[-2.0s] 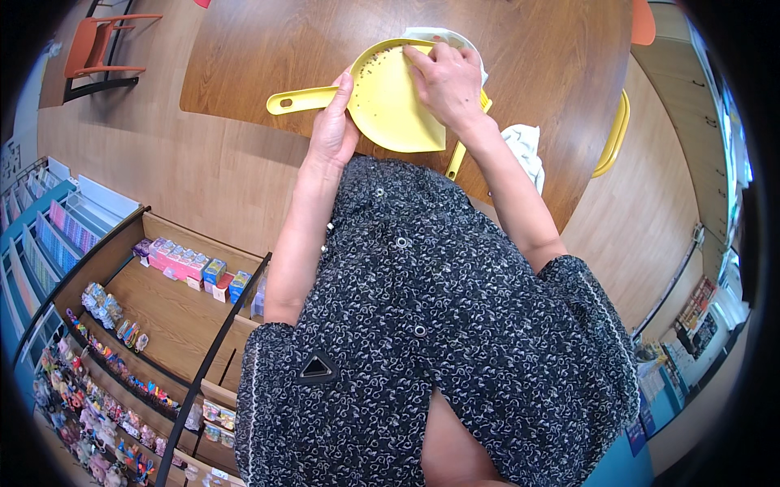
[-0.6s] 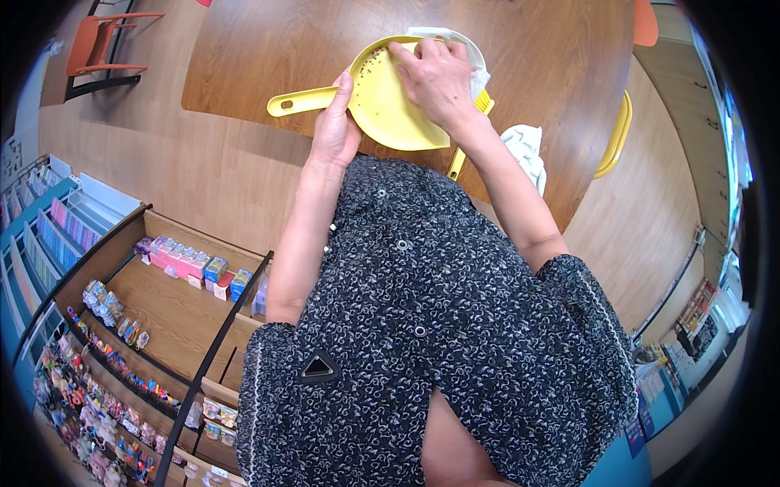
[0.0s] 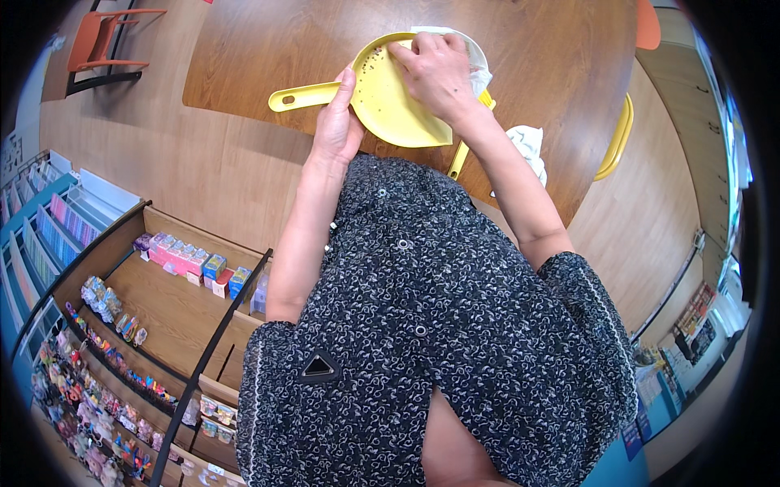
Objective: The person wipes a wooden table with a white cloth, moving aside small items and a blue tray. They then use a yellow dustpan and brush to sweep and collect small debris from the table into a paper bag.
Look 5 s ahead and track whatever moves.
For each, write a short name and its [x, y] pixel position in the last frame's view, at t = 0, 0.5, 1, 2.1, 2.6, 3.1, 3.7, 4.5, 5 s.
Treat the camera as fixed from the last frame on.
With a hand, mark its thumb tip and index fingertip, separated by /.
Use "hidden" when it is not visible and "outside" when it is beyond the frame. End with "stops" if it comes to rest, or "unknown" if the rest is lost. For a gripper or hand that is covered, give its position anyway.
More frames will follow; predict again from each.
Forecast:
right hand: [408, 61]/[399, 50] [411, 60]/[404, 55] [419, 58]/[403, 46] [400, 69]/[381, 55] [401, 70]/[385, 58] [416, 58]/[405, 50] [427, 61]/[412, 47] [439, 68]/[426, 55] [453, 62]/[445, 50]

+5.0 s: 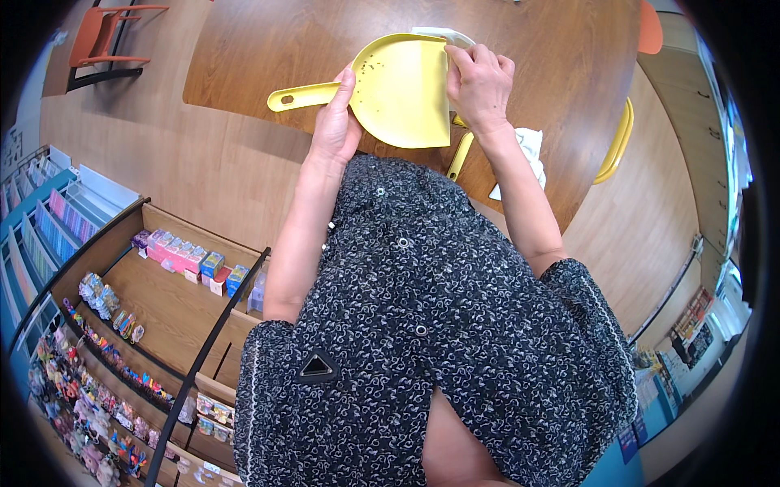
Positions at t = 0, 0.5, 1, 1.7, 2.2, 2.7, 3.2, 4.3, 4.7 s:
right hand: [456, 62]/[448, 50] [410, 68]/[406, 57] [375, 71]/[379, 57] [410, 67]/[410, 64] [419, 68]/[416, 56] [407, 74]/[410, 66] [429, 62]/[435, 60] [414, 57]/[417, 54] [415, 57]/[418, 52]

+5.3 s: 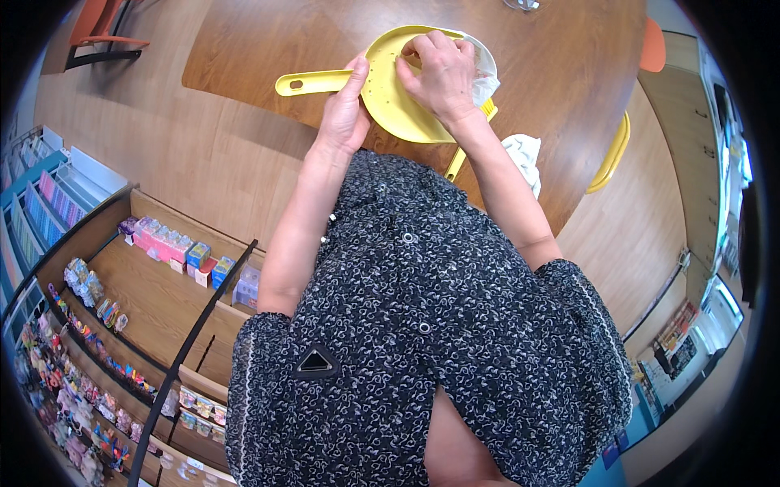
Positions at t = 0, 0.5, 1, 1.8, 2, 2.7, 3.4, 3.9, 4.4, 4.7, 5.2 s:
right hand: [404, 60]/[412, 55] [454, 65]/[457, 64] [386, 82]/[380, 77] [389, 68]/[385, 58] [408, 56]/[407, 38] [426, 55]/[427, 38] [435, 63]/[442, 43] [442, 64]/[438, 53] [378, 90]/[373, 80] [395, 98]/[383, 92] [400, 112]/[390, 107]

